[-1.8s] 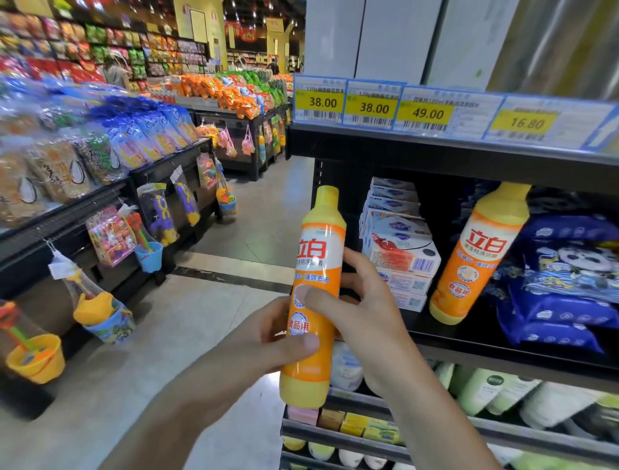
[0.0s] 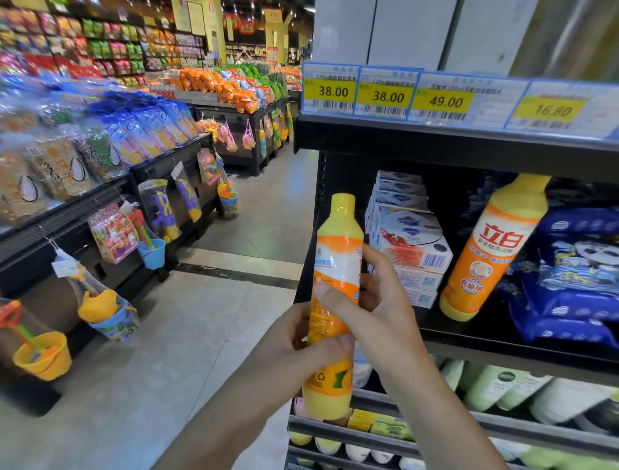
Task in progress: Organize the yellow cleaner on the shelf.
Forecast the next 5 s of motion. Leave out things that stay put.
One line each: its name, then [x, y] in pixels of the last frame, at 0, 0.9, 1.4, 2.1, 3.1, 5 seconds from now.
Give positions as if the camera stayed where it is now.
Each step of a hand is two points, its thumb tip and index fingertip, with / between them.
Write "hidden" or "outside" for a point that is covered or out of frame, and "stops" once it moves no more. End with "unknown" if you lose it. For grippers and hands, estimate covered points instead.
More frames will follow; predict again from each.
yellow cleaner bottle with orange label: [335, 305] [341, 314] [329, 298] [332, 290] [314, 236] [322, 167]
yellow cleaner bottle with orange label: [491, 249] [491, 249] [491, 249] [491, 249] [484, 261] [336, 203]
left hand: [354, 341]/[341, 307] [346, 340]/[352, 326] [346, 329]/[327, 302] [349, 320]/[341, 283] [326, 243]/[311, 228] [336, 193]/[336, 191]
right hand: [317, 295]/[346, 244] [351, 291]/[331, 273] [321, 293]/[357, 234] [327, 295]/[343, 242] [465, 261]/[487, 246] [318, 208]/[350, 195]

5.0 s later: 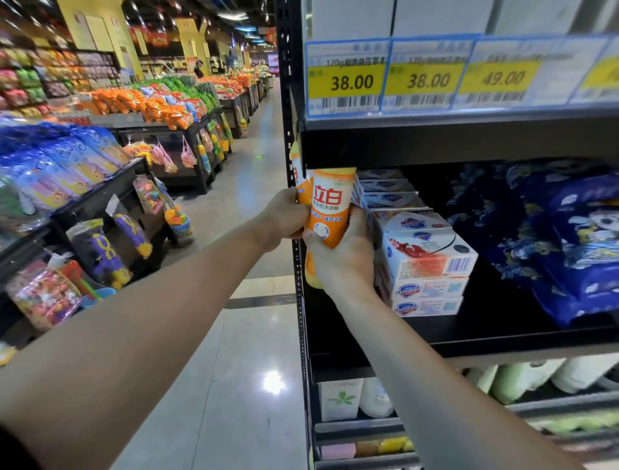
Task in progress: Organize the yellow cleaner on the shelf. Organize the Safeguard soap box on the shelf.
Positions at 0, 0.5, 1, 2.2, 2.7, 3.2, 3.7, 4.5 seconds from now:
yellow cleaner bottle with orange label: [299, 179] hidden hidden hidden [357, 205] stops
Safeguard soap box with red pomegranate: [428, 250] [428, 250] [428, 250] [428, 250] [428, 250] [429, 254] [437, 254] [458, 293]
left hand: [319, 205]/[319, 203] [319, 201]/[312, 182] [311, 205]/[306, 186] [297, 278]/[304, 252] [373, 326]/[365, 315] [366, 324]/[367, 311] [429, 247]/[408, 239] [444, 306]/[397, 271]
right hand: [307, 228]/[340, 205] [303, 222]/[334, 196] [303, 222]/[332, 200] [332, 290]/[332, 251] [486, 315]/[490, 278] [452, 278]/[449, 233] [469, 269]/[465, 247] [550, 284]/[503, 250]

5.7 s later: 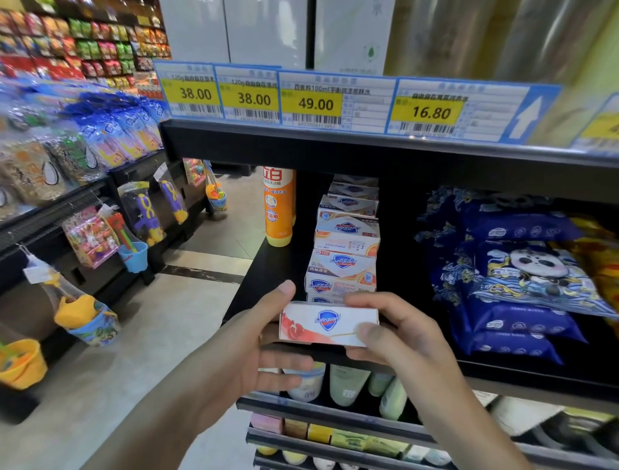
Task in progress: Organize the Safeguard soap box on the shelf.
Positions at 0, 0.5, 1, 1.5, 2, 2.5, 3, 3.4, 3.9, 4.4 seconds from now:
Safeguard soap box with red pomegranate: [328, 325] [327, 320] [330, 307] [330, 310] [330, 309] [321, 324] [313, 316] [299, 303] [260, 261] [271, 255]
left hand: [296, 283]/[319, 309] [312, 312]/[314, 318] [308, 321]/[303, 272] [306, 328]/[300, 264] [281, 272]/[310, 295] [311, 288]/[324, 312] [301, 313]/[299, 283] [292, 338]/[279, 273] [253, 276]/[245, 233] [261, 267]/[250, 230]
right hand: [362, 331]/[347, 307] [360, 335]/[356, 287] [369, 277]/[347, 283] [363, 274]/[335, 289] [360, 301]/[344, 295] [355, 346]/[342, 321] [339, 350]/[334, 295] [338, 327]/[338, 281] [342, 305]/[358, 259] [348, 303]/[362, 265]

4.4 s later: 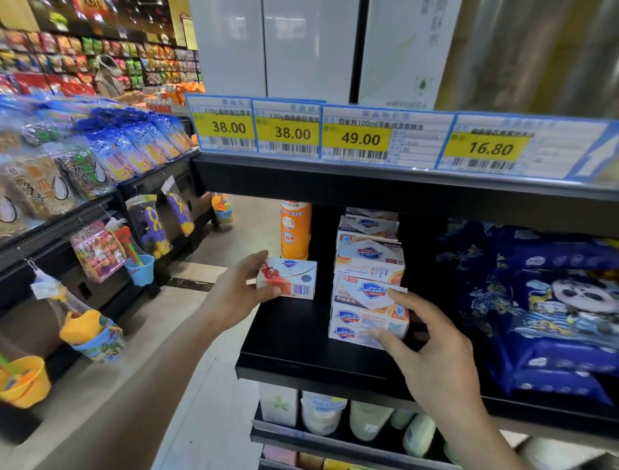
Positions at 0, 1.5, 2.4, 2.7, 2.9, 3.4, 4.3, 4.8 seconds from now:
Safeguard soap box with red pomegranate: [287, 278] [297, 293] stops
Safeguard soap box with orange grapefruit: [369, 301] [356, 358] [361, 365] [356, 363] [356, 366] [366, 365] [362, 368] [354, 367]
left hand: [278, 291]/[265, 251] [341, 377]/[337, 327] [311, 323]/[331, 323] [332, 337]/[342, 341] [339, 352]/[337, 344] [339, 370]/[337, 330] [337, 383]/[317, 316] [331, 392]/[318, 319]
right hand: [374, 335]/[390, 295] [409, 332]/[365, 336] [368, 396]/[372, 341] [373, 406]/[370, 349] [372, 407]/[365, 334] [417, 331]/[381, 317] [385, 362]/[369, 336] [376, 392]/[367, 333]

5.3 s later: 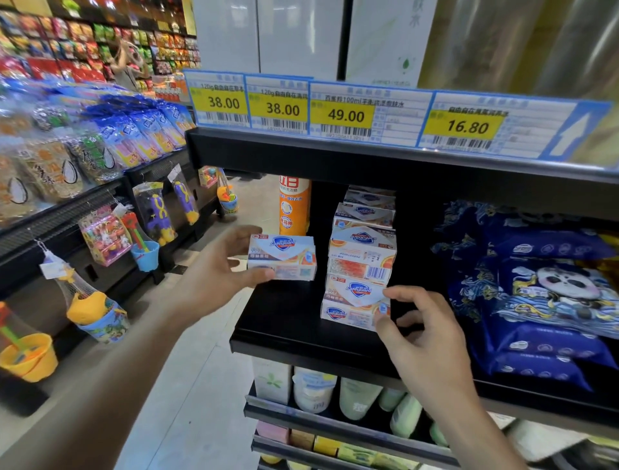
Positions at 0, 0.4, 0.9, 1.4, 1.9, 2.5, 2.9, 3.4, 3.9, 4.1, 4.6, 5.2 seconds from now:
Safeguard soap box with orange grapefruit: [281, 257] [281, 241] [280, 237] [288, 248] stops
Safeguard soap box with orange grapefruit: [355, 301] [355, 300] [355, 303] [356, 305] [340, 315] [345, 323] [346, 329] [341, 328] [335, 329] [336, 329] [339, 323] [346, 327]
left hand: [272, 274]/[262, 232] [274, 259]/[263, 223] [274, 253]/[261, 220] [252, 254]/[238, 229] [319, 301]/[323, 308] [326, 333]/[321, 295] [324, 351]/[324, 309] [323, 341]/[311, 285] [317, 305]/[326, 314] [319, 319]/[324, 324] [322, 333]/[324, 302] [322, 353]/[323, 305]
right hand: [376, 319]/[383, 296] [361, 327]/[375, 295] [361, 328]/[375, 293] [364, 331]/[377, 303] [354, 349]/[366, 312] [403, 311]/[380, 298] [381, 315]/[356, 312] [365, 337]/[361, 313] [360, 369]/[356, 325] [358, 372]/[354, 312] [382, 322]/[369, 293] [376, 321]/[352, 310]

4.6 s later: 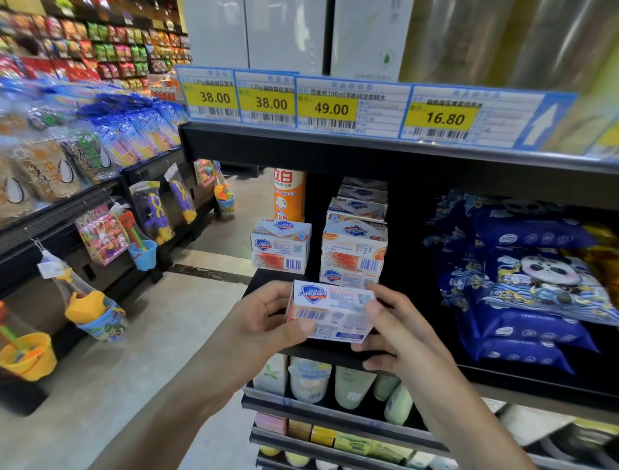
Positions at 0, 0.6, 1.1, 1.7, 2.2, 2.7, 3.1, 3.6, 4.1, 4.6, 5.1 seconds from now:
Safeguard soap box with orange grapefruit: [331, 311] [337, 315] [336, 314] [329, 312] [274, 225] [280, 221] stops
Safeguard soap box with orange grapefruit: [355, 235] [355, 235] [355, 235] [355, 235] [355, 235] [355, 235] [355, 235] [355, 235] [358, 252] [355, 287] [346, 284]
left hand: [314, 321]/[316, 291] [314, 341]/[316, 294] [288, 296]/[297, 299] [311, 339]/[304, 279] [265, 241]/[250, 206] [270, 229]/[257, 201] [259, 235]/[241, 207] [306, 319]/[310, 305] [302, 295]/[311, 295] [337, 278]/[335, 274] [328, 288]/[322, 263]
right hand: [371, 308]/[360, 283] [365, 308]/[344, 299] [362, 324]/[355, 299] [350, 346]/[347, 296] [357, 332]/[362, 314] [359, 331]/[360, 321] [362, 323]/[365, 307] [356, 258]/[371, 214] [366, 276]/[378, 231] [364, 318]/[374, 267] [395, 288]/[379, 278]

